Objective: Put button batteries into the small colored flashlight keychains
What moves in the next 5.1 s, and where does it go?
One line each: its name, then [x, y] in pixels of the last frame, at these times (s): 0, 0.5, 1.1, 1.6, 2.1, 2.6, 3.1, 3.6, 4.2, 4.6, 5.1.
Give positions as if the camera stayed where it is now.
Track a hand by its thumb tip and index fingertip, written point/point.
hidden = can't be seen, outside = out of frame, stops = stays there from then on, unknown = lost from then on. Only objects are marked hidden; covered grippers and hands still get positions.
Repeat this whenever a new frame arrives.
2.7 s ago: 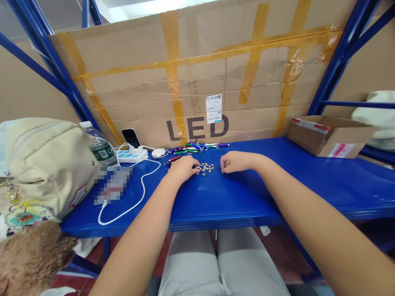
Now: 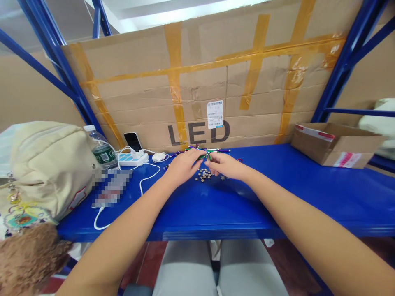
green flashlight keychain: [202, 157] [201, 162] [200, 162] [208, 171] [199, 165] [204, 165] [206, 164] [207, 162] [206, 164] [205, 162] [196, 171]
end cap with green carabiner: hidden [210, 153] [208, 155] [218, 147] [231, 168] hidden hidden hidden hidden hidden hidden
left hand: [201, 161]/[207, 155] [205, 164]/[207, 159] [204, 164]/[207, 158] [208, 172]/[210, 169] [202, 165]/[205, 161] [206, 167]/[209, 165] [207, 164]/[209, 164] [207, 163]/[208, 160] [206, 163]/[202, 165] [208, 166]/[201, 171] [200, 173]/[200, 174]
right hand: [204, 163]/[210, 167] [211, 157]/[212, 162] [208, 159]/[210, 164] [217, 150]/[220, 156] [227, 164]/[239, 168] [207, 160]/[216, 169] [208, 162]/[216, 168] [209, 159]/[220, 163] [209, 161]/[217, 165] [207, 158]/[215, 163] [209, 164]/[215, 169]

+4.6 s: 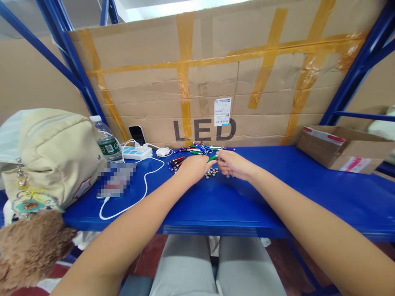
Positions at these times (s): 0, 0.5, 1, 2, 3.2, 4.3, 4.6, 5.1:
green flashlight keychain: [212, 159] [201, 167] [196, 167] hidden hidden hidden hidden hidden
green flashlight keychain: hidden hidden hidden hidden [206, 152] [206, 161] [205, 158] [203, 157]
left hand: [214, 163]/[206, 168] [205, 169]/[205, 170] [194, 168]/[199, 167] [199, 155]/[199, 153] [208, 154]/[209, 155] [213, 160]/[213, 156] [211, 157]/[211, 161] [209, 156]/[207, 162]
right hand: [214, 155]/[222, 160] [215, 161]/[222, 166] [229, 179]/[233, 178] [224, 165]/[227, 167] [213, 154]/[214, 161] [212, 163]/[211, 164] [212, 160]/[212, 166] [210, 162]/[211, 163]

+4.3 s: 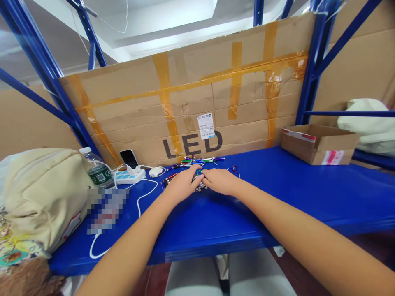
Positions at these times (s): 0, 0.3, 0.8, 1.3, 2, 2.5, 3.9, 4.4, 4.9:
green flashlight keychain: [196, 177] [194, 174] [192, 173] [196, 174] [180, 176] [195, 175] [189, 183] [175, 181] hidden
left hand: [201, 175]/[202, 170] [199, 173]/[199, 176] [197, 171]/[196, 178] [201, 172]/[202, 176] [183, 177]/[181, 177] [196, 177]/[197, 174] [192, 186]/[195, 183] [180, 177]/[177, 177] [197, 167]/[197, 164]
right hand: [202, 178]/[202, 179] [201, 175]/[202, 181] [199, 177]/[201, 178] [202, 172]/[204, 176] [227, 174]/[236, 181] [203, 168]/[208, 179] [209, 186]/[212, 186] [214, 179]/[210, 177] [217, 168]/[213, 167]

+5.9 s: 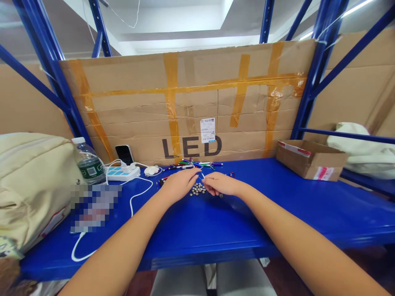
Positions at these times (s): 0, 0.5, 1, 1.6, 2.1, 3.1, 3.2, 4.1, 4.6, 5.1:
blue flashlight keychain: [197, 173] [197, 174] [197, 174] [195, 176] [193, 172] [194, 179] [194, 180] [199, 176] [194, 175] [190, 186]
end cap with blue carabiner: [203, 175] [202, 175] hidden hidden [201, 172] [226, 176] [225, 178] hidden hidden hidden
left hand: [196, 175]/[201, 170] [198, 172]/[194, 182] [202, 175]/[203, 175] [200, 174]/[198, 182] [199, 170]/[195, 180] [199, 179]/[202, 182] [198, 180]/[200, 181] [203, 178]/[201, 184] [201, 176]/[200, 181] [196, 190]/[197, 191]
right hand: [203, 181]/[208, 190] [202, 179]/[204, 178] [200, 172]/[207, 186] [200, 179]/[203, 178] [200, 178]/[202, 178] [223, 172]/[228, 177] [228, 176]/[238, 182] [202, 172]/[207, 179] [200, 174]/[203, 179] [219, 184]/[230, 187]

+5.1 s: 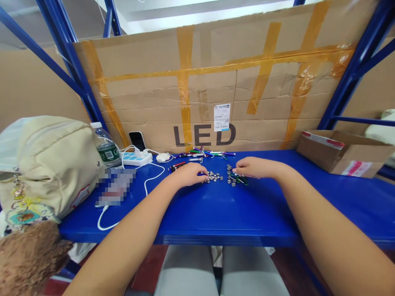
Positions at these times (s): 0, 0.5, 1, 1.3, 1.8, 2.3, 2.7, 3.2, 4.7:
blue flashlight keychain: [201, 173] [198, 171] [184, 175] stops
silver flashlight keychain: [195, 160] [195, 160] [195, 160] [195, 160] [202, 154] [203, 162] [204, 160] [209, 163] [209, 164]
end cap with silver carabiner: hidden hidden hidden hidden [205, 153] [212, 159] [213, 159] [216, 163] hidden
left hand: [208, 177]/[209, 179] [204, 172]/[204, 174] [190, 173]/[190, 170] [191, 158]/[188, 161] [201, 157]/[200, 157] [207, 163]/[209, 161] [205, 161]/[208, 159] [212, 166]/[215, 158] [212, 163]/[207, 174]
right hand: [232, 172]/[244, 176] [234, 182]/[245, 182] [230, 178]/[242, 181] [228, 172]/[238, 176] [225, 162]/[227, 162] [214, 164]/[212, 164] [218, 161]/[218, 163] [218, 165]/[222, 169] [209, 168]/[211, 168]

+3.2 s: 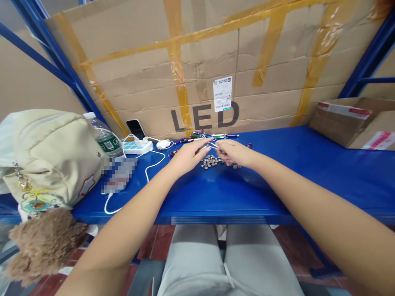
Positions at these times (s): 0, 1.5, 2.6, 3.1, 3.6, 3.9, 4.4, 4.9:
silver flashlight keychain: [207, 146] [207, 147] [210, 157] [199, 152] [213, 152] [210, 153] [199, 159] [187, 154]
end cap with silver carabiner: [214, 146] hidden [222, 133] [250, 156] hidden hidden hidden hidden
left hand: [210, 148]/[214, 140] [210, 145]/[205, 157] [212, 157]/[215, 159] [201, 155]/[202, 156] [207, 151]/[208, 153] [212, 153]/[207, 159] [202, 163]/[205, 163] [191, 153]/[192, 154]
right hand: [217, 147]/[221, 152] [208, 151]/[211, 151] [222, 139]/[222, 139] [242, 152]/[256, 156] [212, 152]/[219, 156] [212, 145]/[215, 154] [210, 158]/[218, 162] [214, 160]/[224, 163]

